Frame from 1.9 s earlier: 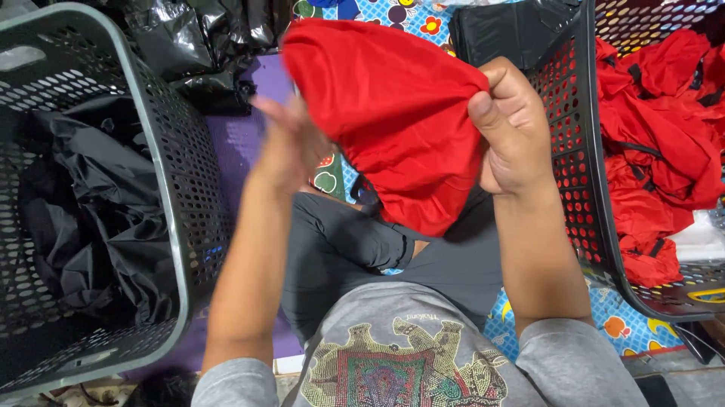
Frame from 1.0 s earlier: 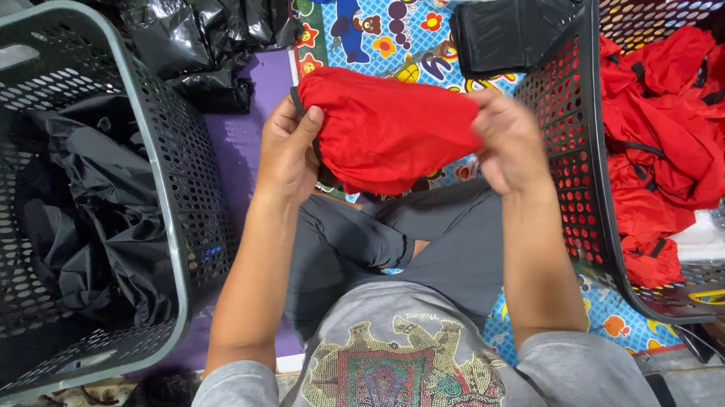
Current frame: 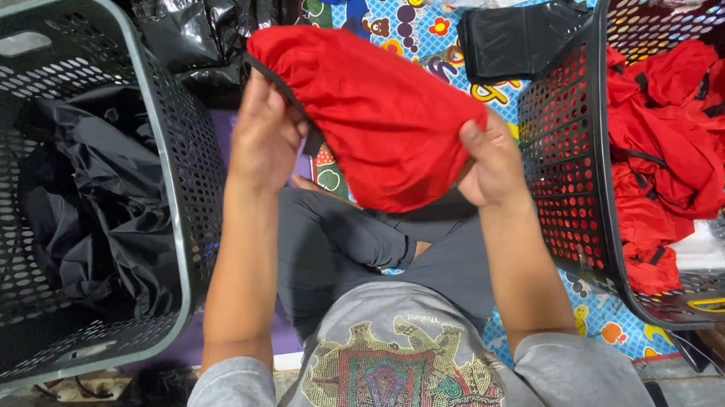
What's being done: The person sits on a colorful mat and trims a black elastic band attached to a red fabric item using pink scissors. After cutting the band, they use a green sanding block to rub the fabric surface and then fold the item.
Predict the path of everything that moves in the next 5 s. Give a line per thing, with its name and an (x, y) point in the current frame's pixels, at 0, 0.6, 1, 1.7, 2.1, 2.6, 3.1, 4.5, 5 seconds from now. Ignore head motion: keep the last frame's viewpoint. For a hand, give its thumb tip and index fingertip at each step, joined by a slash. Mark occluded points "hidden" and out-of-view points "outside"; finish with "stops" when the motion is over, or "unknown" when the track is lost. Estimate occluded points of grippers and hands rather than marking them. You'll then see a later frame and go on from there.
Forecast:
red fabric cover with black elastic band: (379, 115) (398, 133) (378, 128) (396, 127) (370, 136) (385, 143) (372, 131) (398, 123) (409, 125)
left hand: (281, 99)/(283, 54) (331, 129)/(330, 98) (307, 107)/(307, 87) (343, 138)/(328, 103) (315, 119)/(309, 109) (330, 130)/(335, 129) (320, 122)/(326, 115) (351, 147)/(315, 92) (347, 137)/(332, 107)
right hand: (467, 127)/(452, 103) (486, 112)/(483, 96) (447, 145)/(444, 124) (474, 90)/(467, 92) (426, 128)/(428, 117) (476, 83)/(463, 86) (456, 106)/(446, 94) (436, 116)/(482, 57) (478, 109)/(480, 81)

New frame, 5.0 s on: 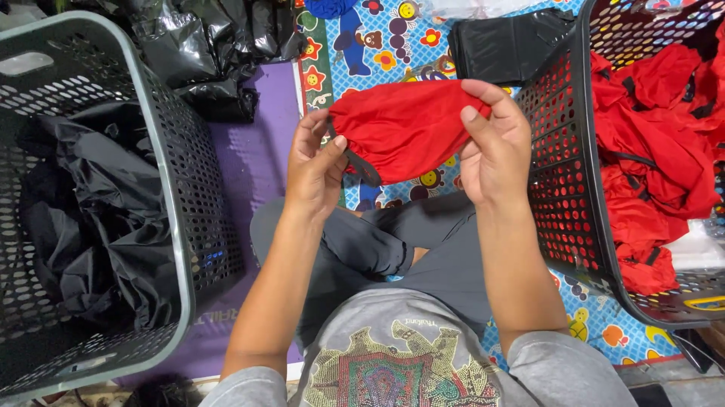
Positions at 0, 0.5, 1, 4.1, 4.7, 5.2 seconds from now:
red fabric cover with black elastic band: (402, 129) (406, 113) (420, 119) (476, 104) (492, 122) (493, 130)
left hand: (342, 142)/(327, 113) (342, 128)/(333, 122) (357, 103)/(360, 90) (407, 174)/(409, 187) (397, 154)/(374, 152) (391, 159)/(378, 146)
right hand: (467, 113)/(468, 86) (476, 99)/(464, 75) (507, 75)/(497, 56) (464, 20)/(494, 7) (508, 47)/(550, 26) (504, 40)/outside

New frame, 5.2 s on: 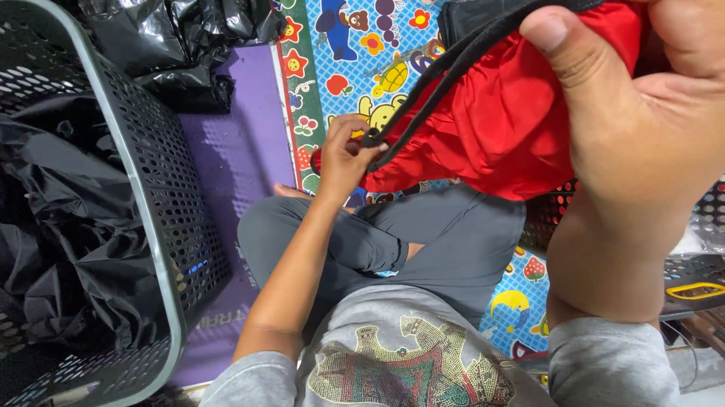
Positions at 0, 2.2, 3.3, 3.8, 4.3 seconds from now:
red fabric cover with black elastic band: (498, 119) (371, 42) (322, 109) (333, 120) (344, 129)
left hand: (382, 146)/(369, 132) (301, 72)/(318, 80) (277, 91)/(291, 100) (288, 132)/(262, 103) (285, 125)/(281, 119)

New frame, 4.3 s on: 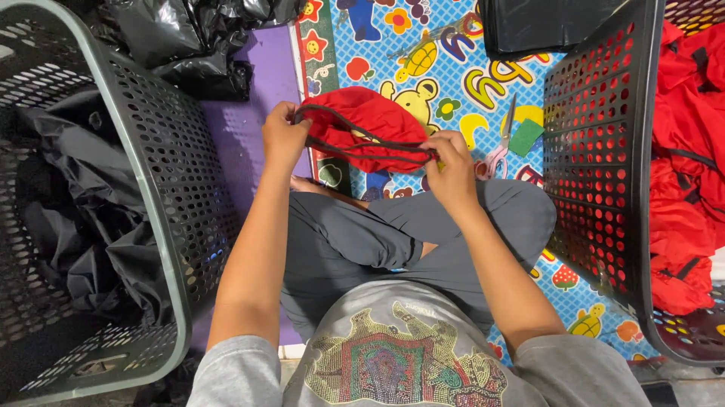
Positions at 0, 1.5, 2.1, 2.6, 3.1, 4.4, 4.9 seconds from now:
red fabric cover with black elastic band: (365, 129) (360, 72) (367, 73) (367, 76) (370, 66) (321, 15) (378, 90)
left hand: (307, 123)/(303, 116) (320, 106)/(314, 99) (330, 94)/(320, 84) (346, 88)/(336, 68) (363, 90)/(357, 66) (362, 66)/(358, 43) (395, 146)/(399, 122)
right hand: (433, 156)/(420, 146) (410, 113)/(410, 121) (410, 128)/(410, 131) (413, 147)/(411, 140) (403, 115)/(406, 105) (391, 71)/(388, 55) (418, 104)/(425, 101)

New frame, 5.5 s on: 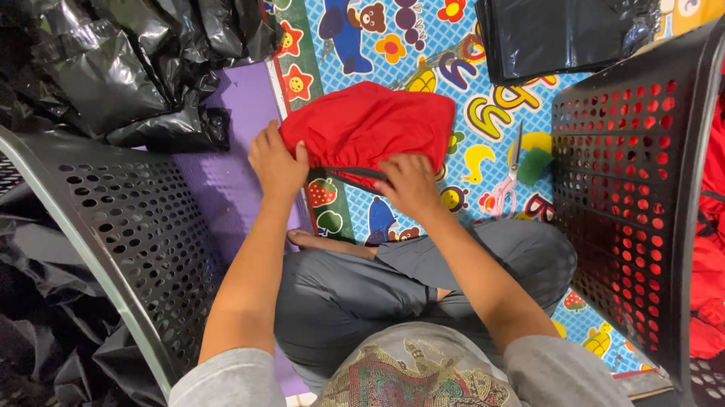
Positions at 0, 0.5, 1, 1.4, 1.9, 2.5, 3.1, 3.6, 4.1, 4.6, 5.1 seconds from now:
left hand: (306, 146)/(282, 122) (301, 144)/(297, 130) (298, 128)/(289, 129) (313, 145)/(293, 122) (307, 134)/(297, 134) (324, 148)/(304, 128) (355, 174)/(364, 146) (351, 167)/(356, 137) (348, 159)/(349, 127) (311, 135)/(302, 113) (305, 137)/(301, 136)
right hand: (378, 178)/(383, 160) (391, 184)/(392, 171) (390, 193)/(387, 183) (392, 188)/(387, 182) (390, 190)/(389, 191) (393, 195)/(387, 188) (387, 154)/(388, 129) (377, 169)/(392, 125) (371, 199)/(373, 156) (383, 186)/(372, 169) (388, 186)/(387, 176)

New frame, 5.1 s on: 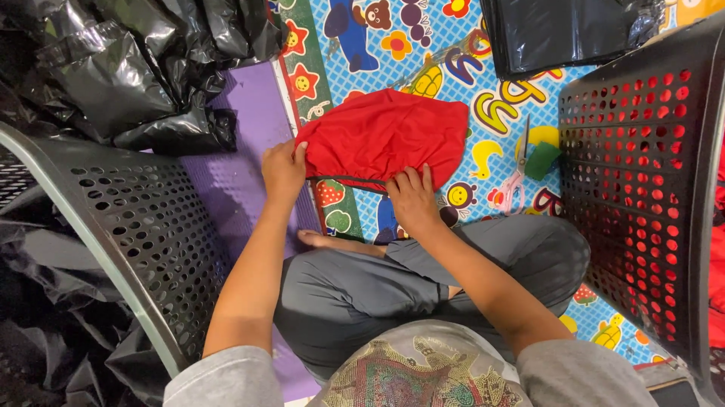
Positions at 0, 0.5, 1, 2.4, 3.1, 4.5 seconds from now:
red fabric cover with black elastic band: (383, 138) (386, 141) (377, 147) (401, 116) (370, 132) (371, 125)
left hand: (306, 145)/(302, 143) (307, 158)/(309, 161) (312, 161)/(307, 150) (325, 173)/(354, 139) (349, 170)/(346, 161) (353, 150)/(345, 143)
right hand: (392, 191)/(390, 182) (396, 188)/(399, 181) (390, 162)/(396, 134) (372, 186)/(360, 179) (394, 167)/(398, 159) (378, 171)/(393, 147)

